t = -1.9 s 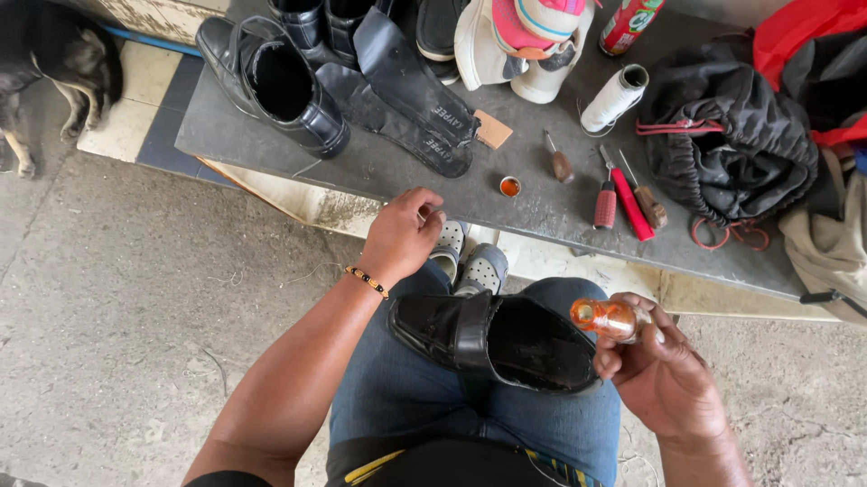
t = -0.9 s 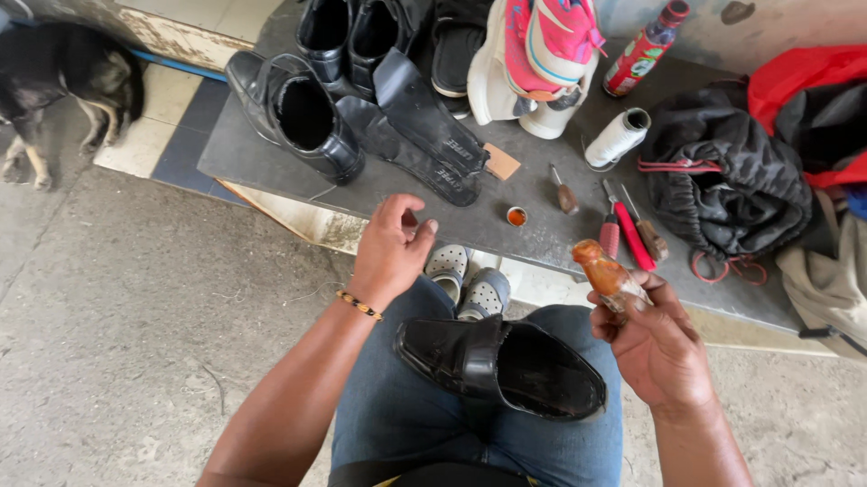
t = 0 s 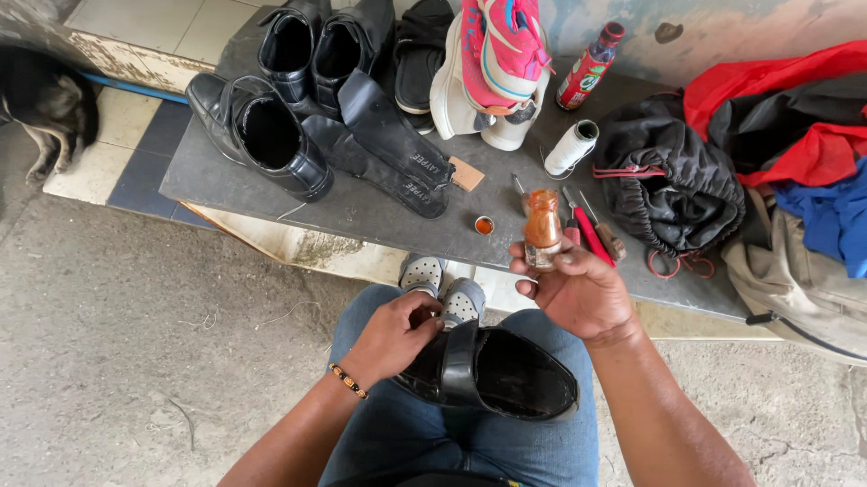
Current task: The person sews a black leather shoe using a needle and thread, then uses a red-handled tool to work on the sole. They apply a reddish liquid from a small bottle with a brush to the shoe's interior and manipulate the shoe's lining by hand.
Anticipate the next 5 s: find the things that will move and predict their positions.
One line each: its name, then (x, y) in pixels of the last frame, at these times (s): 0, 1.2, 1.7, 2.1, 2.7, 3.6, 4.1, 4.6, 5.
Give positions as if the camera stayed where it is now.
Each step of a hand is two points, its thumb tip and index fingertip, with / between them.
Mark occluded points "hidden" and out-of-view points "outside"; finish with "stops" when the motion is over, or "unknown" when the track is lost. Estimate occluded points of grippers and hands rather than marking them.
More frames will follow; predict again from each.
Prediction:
black leather strap shoe: (481, 371) (484, 372) (487, 374) (491, 379) (480, 378) (481, 381) (470, 371) (465, 358) (464, 364)
small glass bottle of reddish glue: (543, 227) (499, 192) stops
left hand: (440, 318)/(443, 306) (437, 321)/(441, 307) (467, 317)/(464, 295) (493, 396)/(480, 372) (473, 411)/(453, 364) (473, 411)/(455, 364) (464, 409)/(456, 363) (464, 407)/(453, 367) (461, 402)/(456, 368)
right hand: (559, 261)/(538, 238) (490, 207)/(511, 186) (546, 310)/(544, 282) (535, 324)/(529, 294) (476, 244)/(481, 228) (536, 275)/(510, 234) (501, 463)/(485, 383) (440, 441)/(470, 407) (464, 451)/(498, 423)

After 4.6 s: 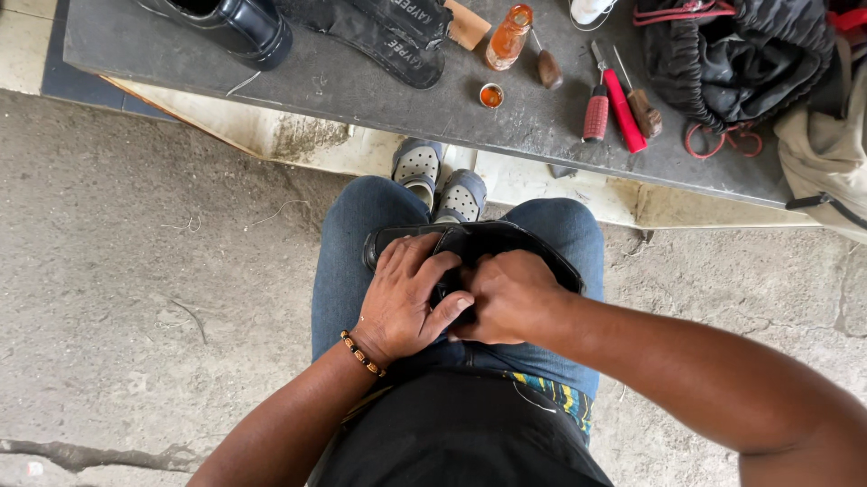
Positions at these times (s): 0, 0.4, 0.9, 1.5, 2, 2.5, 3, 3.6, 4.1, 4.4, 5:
black leather strap shoe: (470, 250) (469, 256) (475, 262) (476, 275) (488, 286) (481, 273) (477, 286) (477, 281) stops
left hand: (470, 302)/(456, 260) (466, 296)/(460, 262) (464, 293)/(460, 262) (455, 292)/(456, 263) (447, 274)/(460, 266) (449, 265)/(466, 250) (449, 311)/(464, 296) (451, 310)/(468, 294) (447, 303)/(466, 287) stops
right hand: (444, 333)/(475, 299) (470, 343)/(505, 315) (483, 350)/(515, 307) (509, 359)/(507, 300) (565, 281)/(551, 209) (580, 262)/(601, 192) (525, 351)/(545, 282) (511, 349)/(540, 291) (501, 350)/(547, 284) (517, 344)/(550, 287) (513, 356)/(541, 290)

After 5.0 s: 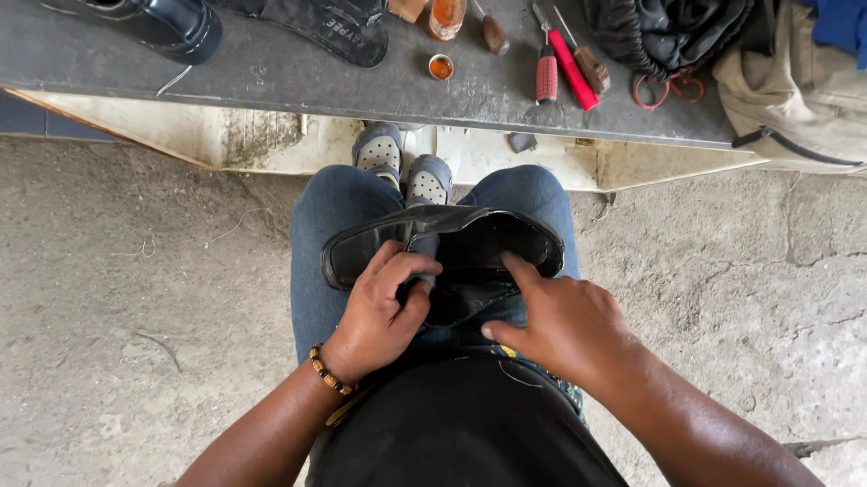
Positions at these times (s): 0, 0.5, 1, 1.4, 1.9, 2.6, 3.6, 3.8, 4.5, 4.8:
black leather strap shoe: (447, 250) (436, 249) (435, 250) (435, 249) (444, 265) (467, 260) (461, 229) (468, 224) (467, 240) (465, 246)
black insole: (331, 30) (331, 30) (331, 30) (331, 30) (331, 30) (331, 30) (331, 30) (331, 30) outside outside
left hand: (422, 281)/(439, 266) (424, 283)/(440, 266) (424, 286)/(440, 269) (419, 279)/(434, 263) (411, 243)/(467, 253) (412, 88)/(425, 69) outside outside (271, 16)/outside (283, 9)/outside
right hand: (494, 325)/(512, 258) (480, 326)/(474, 247) (472, 342)/(470, 275) (482, 340)/(475, 279) (688, 273)/(725, 156) (552, 214)/(570, 166) (540, 209)/(554, 172) (573, 199)/(576, 170) stops

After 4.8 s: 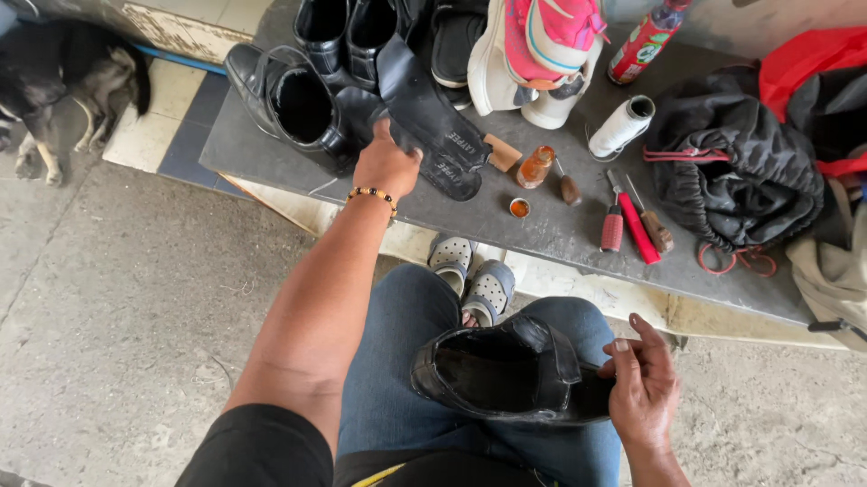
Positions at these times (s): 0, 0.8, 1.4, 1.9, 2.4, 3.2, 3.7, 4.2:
black leather strap shoe: (512, 372) (514, 374) (516, 376) (510, 419) (510, 419) (499, 391) stops
black insole: (410, 149) (421, 140) (417, 134) (448, 229) (521, 387) (492, 376) (497, 369) (498, 377)
left hand: (414, 150)/(385, 122) (410, 150)/(379, 111) (422, 139)/(426, 143) (402, 176)/(424, 142) (478, 328)/(505, 301) (459, 406)/(448, 411) (457, 424)/(449, 413) (450, 414)/(445, 402)
right hand: (623, 344)/(631, 318) (623, 345)/(633, 320) (617, 346)/(628, 319) (630, 340)/(641, 302) (576, 347)/(569, 266) (521, 369)/(477, 316) (513, 383)/(485, 315) (519, 384)/(477, 323)

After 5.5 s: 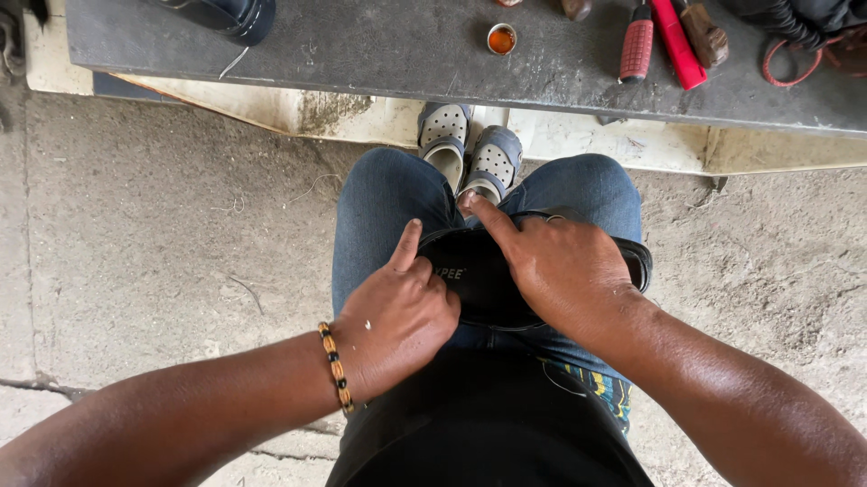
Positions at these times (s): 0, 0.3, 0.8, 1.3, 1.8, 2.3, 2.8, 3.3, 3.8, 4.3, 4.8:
black leather strap shoe: (504, 280) (504, 275) (512, 260) (526, 268) (532, 284) (520, 296) (526, 307) (530, 317) (529, 307) (539, 309) (541, 296)
black insole: (485, 275) (490, 268) (538, 273) (526, 266) (503, 287) (481, 293) (488, 301) (504, 299) (496, 302) (495, 330) hidden
left hand: (433, 302)/(424, 313) (454, 319)/(454, 327) (453, 315)/(482, 313) (475, 312)/(523, 301) (438, 285)/(438, 275) (396, 326)/(408, 337) (428, 338)/(441, 341) (550, 347)/(536, 288) (521, 295)/(527, 277) (534, 329)/(551, 283) (552, 281)/(559, 263)
right hand: (522, 250)/(474, 198) (517, 253)/(474, 201) (641, 265)/(632, 176) (571, 270)/(599, 169) (570, 303)/(598, 209) (555, 323)/(582, 232) (555, 324)/(583, 239) (546, 333)/(585, 246) (545, 335)/(588, 253) (544, 342)/(605, 254) (667, 287)/(722, 227)

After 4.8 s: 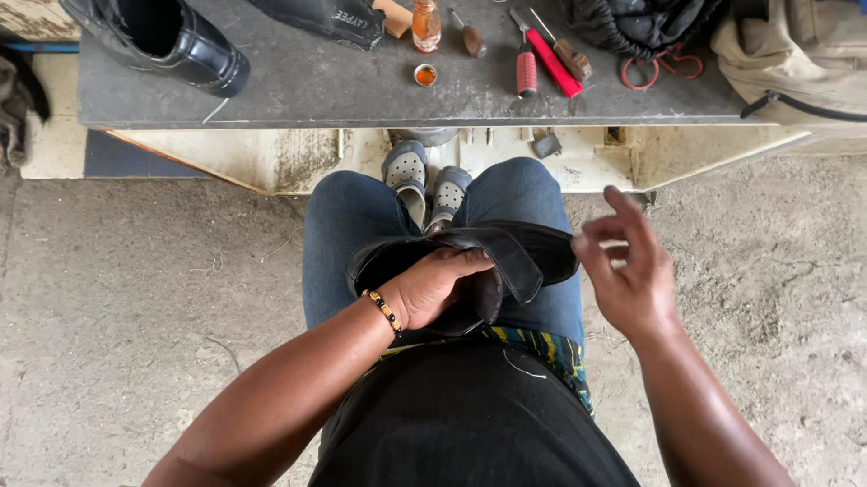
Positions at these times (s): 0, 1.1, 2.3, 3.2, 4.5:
black leather strap shoe: (485, 271) (473, 278) (474, 291) (488, 272) (486, 276)
left hand: (494, 258)/(502, 250) (495, 278)/(498, 275) (540, 276)/(539, 269) (401, 267)/(410, 259) (437, 262)/(435, 266)
right hand: (582, 243)/(611, 188) (545, 238)/(547, 193) (585, 255)/(583, 210) (583, 236)/(592, 207) (572, 244)/(579, 215)

